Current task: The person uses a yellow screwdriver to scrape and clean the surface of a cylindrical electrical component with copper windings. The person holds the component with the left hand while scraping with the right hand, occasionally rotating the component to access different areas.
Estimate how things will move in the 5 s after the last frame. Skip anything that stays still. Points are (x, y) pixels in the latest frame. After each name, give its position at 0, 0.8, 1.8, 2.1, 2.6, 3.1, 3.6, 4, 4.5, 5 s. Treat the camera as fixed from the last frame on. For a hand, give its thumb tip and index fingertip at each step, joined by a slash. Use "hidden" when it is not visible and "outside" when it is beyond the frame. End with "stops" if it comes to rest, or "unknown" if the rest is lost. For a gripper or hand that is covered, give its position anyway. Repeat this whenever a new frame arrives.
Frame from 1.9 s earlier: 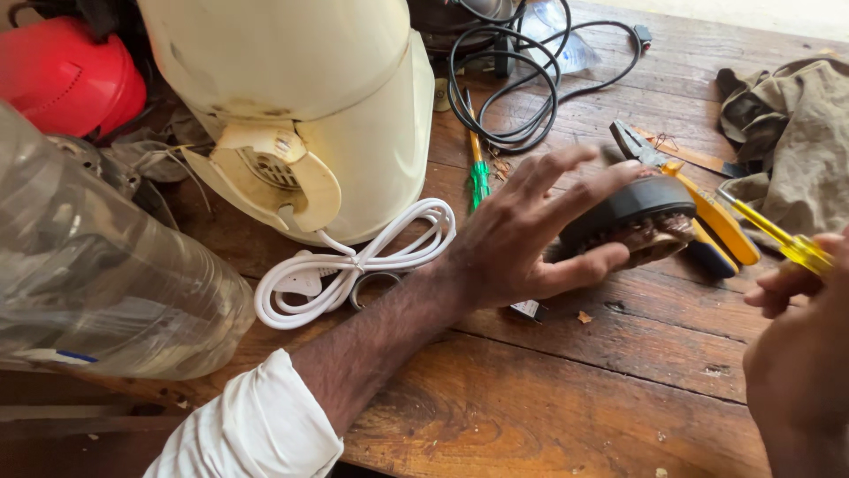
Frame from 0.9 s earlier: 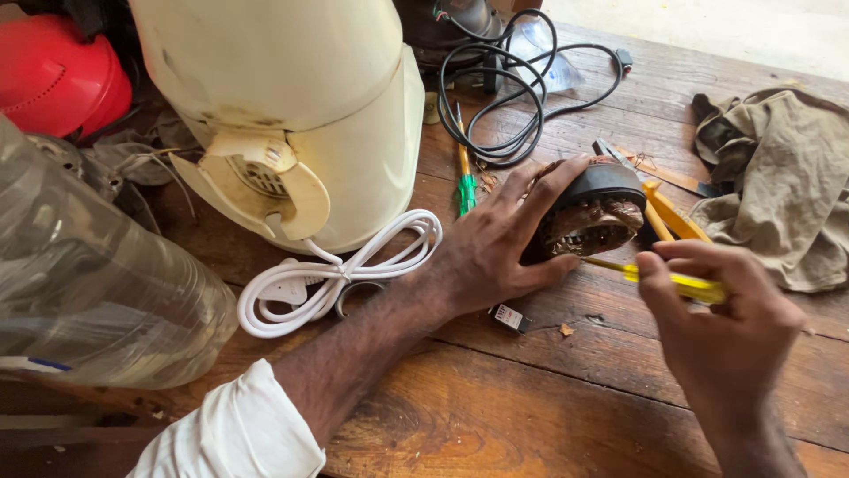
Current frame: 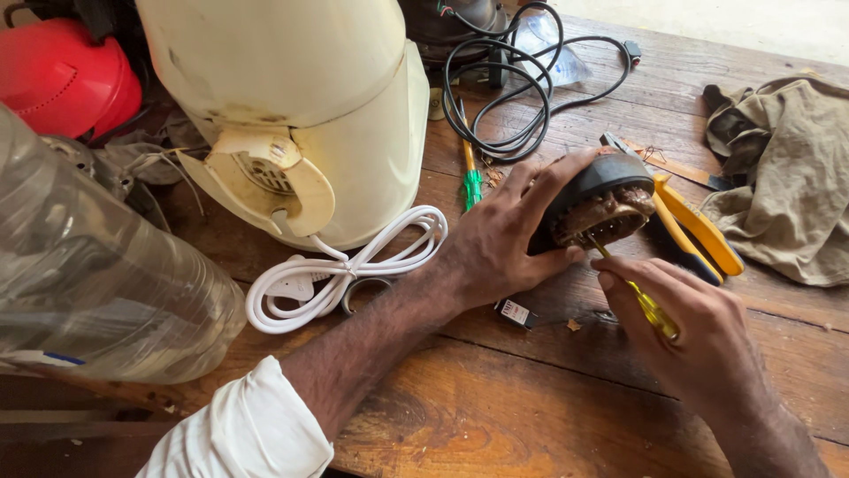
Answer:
motor stator with copper windings: (601, 200) (617, 213) (623, 244) (633, 251) (626, 255) stops
yellow screwdriver: (637, 292) (666, 303) (679, 319) (702, 321) (728, 323) (729, 322) (733, 318) (687, 312) (670, 301) (666, 307)
left hand: (586, 259)/(588, 153) (613, 266)/(600, 171) (601, 285)/(614, 205) (616, 289)/(625, 216) (617, 290)/(621, 222) (617, 291)/(622, 222) (616, 290)/(622, 222) (618, 288)/(625, 220) (617, 288)/(621, 222) (612, 291)/(618, 224)
right hand: (607, 289)/(601, 261) (633, 296)/(626, 276) (654, 298)/(676, 298) (682, 302)/(699, 300) (716, 322)/(741, 318) (723, 324)/(744, 322) (729, 326)/(745, 322) (677, 284)/(699, 276) (657, 275)/(672, 274) (648, 287)/(658, 276)

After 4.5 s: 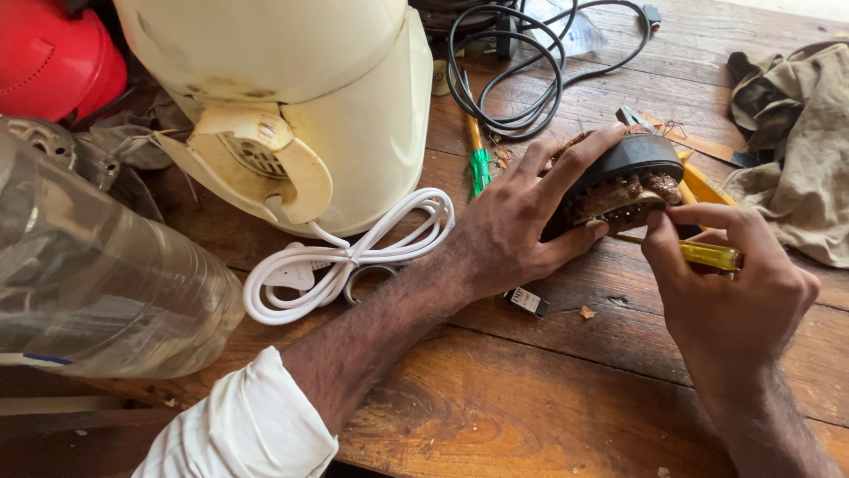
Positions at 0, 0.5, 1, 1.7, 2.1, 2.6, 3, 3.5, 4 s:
motor stator with copper windings: (624, 182) (620, 185) (615, 185) (619, 186) (623, 187) (617, 184) (623, 178) (618, 164) (617, 162)
yellow screwdriver: (683, 250) (678, 257) (672, 262) (735, 284) (719, 277) (752, 290) (783, 286) (782, 275) (708, 263)
left hand: (610, 234)/(615, 133) (603, 238)/(610, 133) (599, 236)/(605, 135) (599, 239)/(608, 136) (602, 242)/(614, 136) (588, 226)/(607, 130) (561, 181)/(583, 129) (571, 193)/(575, 140) (597, 205)/(576, 154)
right hand: (666, 214)/(687, 212) (654, 230)/(668, 214) (640, 236)/(655, 218) (712, 267)/(736, 265) (704, 252)/(725, 238) (753, 256)/(768, 244) (797, 260)/(818, 251) (782, 272)/(820, 251) (680, 256)/(711, 227)

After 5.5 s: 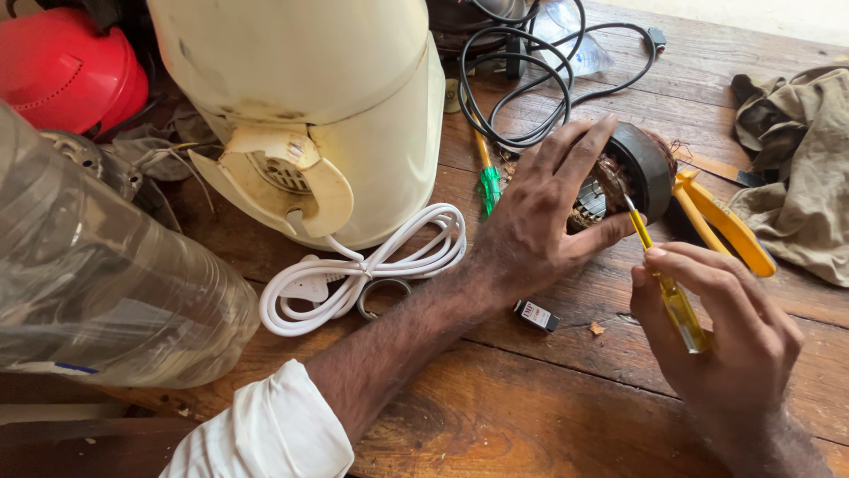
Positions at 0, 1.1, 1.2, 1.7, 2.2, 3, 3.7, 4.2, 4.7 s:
motor stator with copper windings: (624, 178) (610, 175) (610, 176) (606, 181) (618, 182) (640, 181) (643, 187) (645, 189) (635, 200)
yellow screwdriver: (665, 276) (647, 283) (647, 284) (677, 293) (661, 295) (678, 287) (713, 294) (713, 295) (717, 306)
left hand: (639, 234)/(608, 123) (637, 232)/(582, 145) (638, 233)/(584, 138) (630, 245)/(585, 125) (648, 239)/(600, 132) (678, 223)/(615, 116) (680, 239)/(616, 128) (677, 242)/(625, 125) (662, 251)/(620, 132)
right hand: (640, 274)/(659, 257) (622, 274)/(646, 263) (622, 276)/(645, 263) (659, 277)/(664, 271) (629, 286)/(643, 272) (652, 285)/(668, 274) (693, 279)/(714, 259) (692, 282)/(703, 251) (692, 287)/(688, 266)

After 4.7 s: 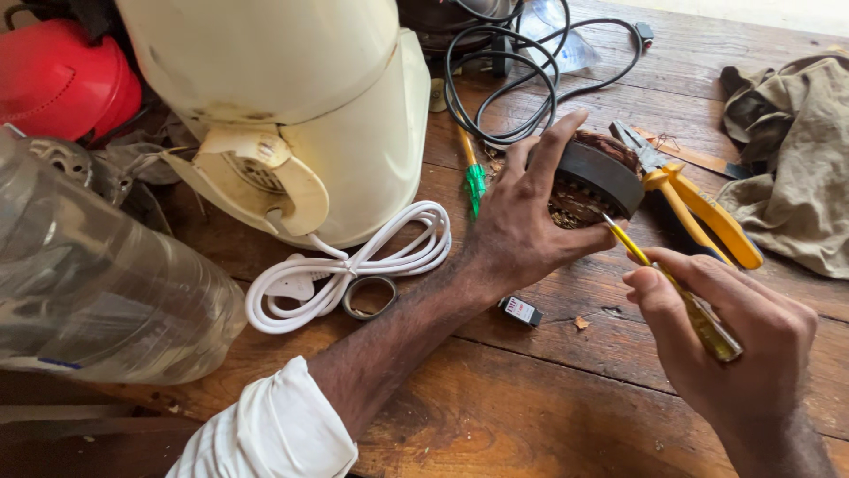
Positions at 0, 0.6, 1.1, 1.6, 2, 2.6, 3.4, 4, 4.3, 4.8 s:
motor stator with copper windings: (596, 182) (585, 185) (596, 177) (581, 182) (576, 180) (577, 179) (583, 180) (586, 179) stops
yellow screwdriver: (673, 288) (682, 281) (742, 262) (702, 282) (656, 282) (654, 264) (688, 257) (743, 273) (752, 284) (765, 279)
left hand: (625, 235)/(578, 112) (621, 233)/(557, 136) (624, 234)/(574, 121) (620, 240)/(573, 131) (615, 228)/(579, 125) (619, 230)/(578, 123) (625, 228)/(587, 119) (628, 231)/(591, 120) stops
right hand: (647, 269)/(645, 248) (658, 275)/(700, 247) (700, 258)/(735, 250) (668, 284)/(749, 285) (633, 282)/(674, 299) (634, 271)/(678, 275) (659, 247)/(733, 251) (694, 252)/(770, 263) (694, 259)/(775, 269) (668, 246)/(715, 246)

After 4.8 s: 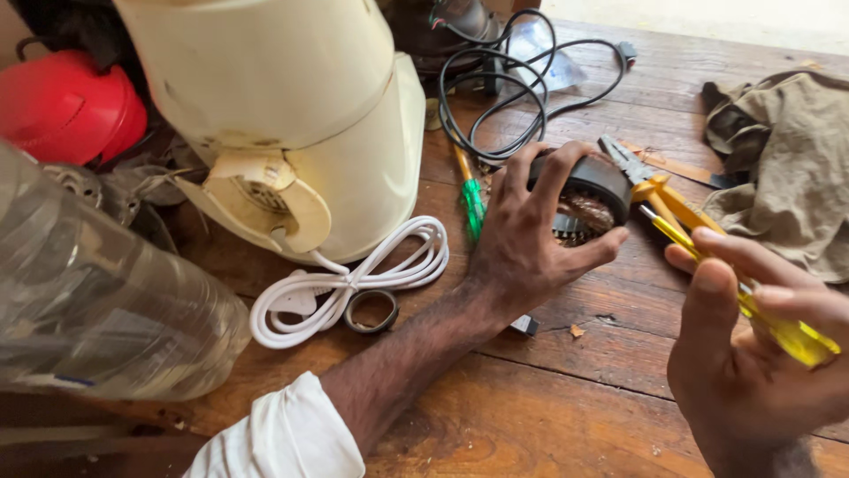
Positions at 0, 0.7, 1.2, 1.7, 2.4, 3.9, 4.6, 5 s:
yellow screwdriver: (736, 284) (723, 269) (715, 275) (720, 272) (678, 280) (635, 284) (640, 298) (665, 306)
left hand: (622, 242)/(584, 146) (625, 242)/(586, 148) (625, 245)/(587, 149) (625, 244)/(585, 149) (616, 250)/(584, 144) (616, 242)/(550, 136) stops
right hand: (651, 256)/(692, 256) (672, 247)/(732, 258) (667, 249)/(732, 262) (690, 265)/(745, 274) (651, 276)/(716, 282) (626, 301)/(659, 296) (624, 313)/(646, 294) (622, 306)/(644, 283)

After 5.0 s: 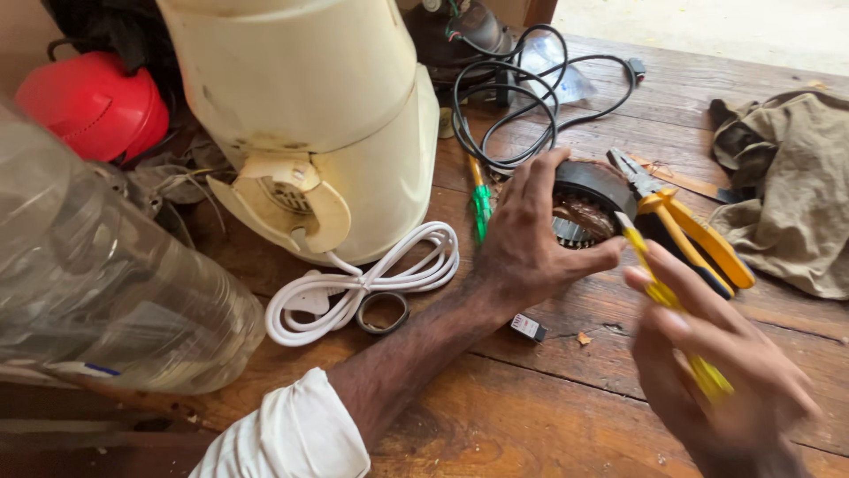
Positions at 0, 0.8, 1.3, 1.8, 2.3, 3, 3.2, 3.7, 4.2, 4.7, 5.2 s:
yellow screwdriver: (671, 305) (681, 322) (667, 295) (631, 287) (652, 297) (635, 289) (629, 286) (622, 282) (655, 278) (687, 270) (716, 286)
left hand: (625, 248)/(563, 149) (626, 248)/(562, 146) (626, 247)/(564, 150) (621, 248)/(556, 150) (622, 258)/(567, 155) (626, 251)/(562, 151) (621, 247)/(554, 151) (621, 235)/(550, 151) (610, 240)/(544, 148) (625, 243)/(560, 150) (629, 270)/(582, 167)
right hand: (629, 305)/(652, 282) (635, 310)/(656, 286) (643, 290)/(681, 289) (608, 290)/(626, 274) (631, 296)/(640, 282) (611, 291)/(623, 283) (604, 287)/(617, 280) (599, 287)/(611, 280) (630, 279)/(689, 277) (666, 283)/(693, 271) (692, 284)/(726, 275)

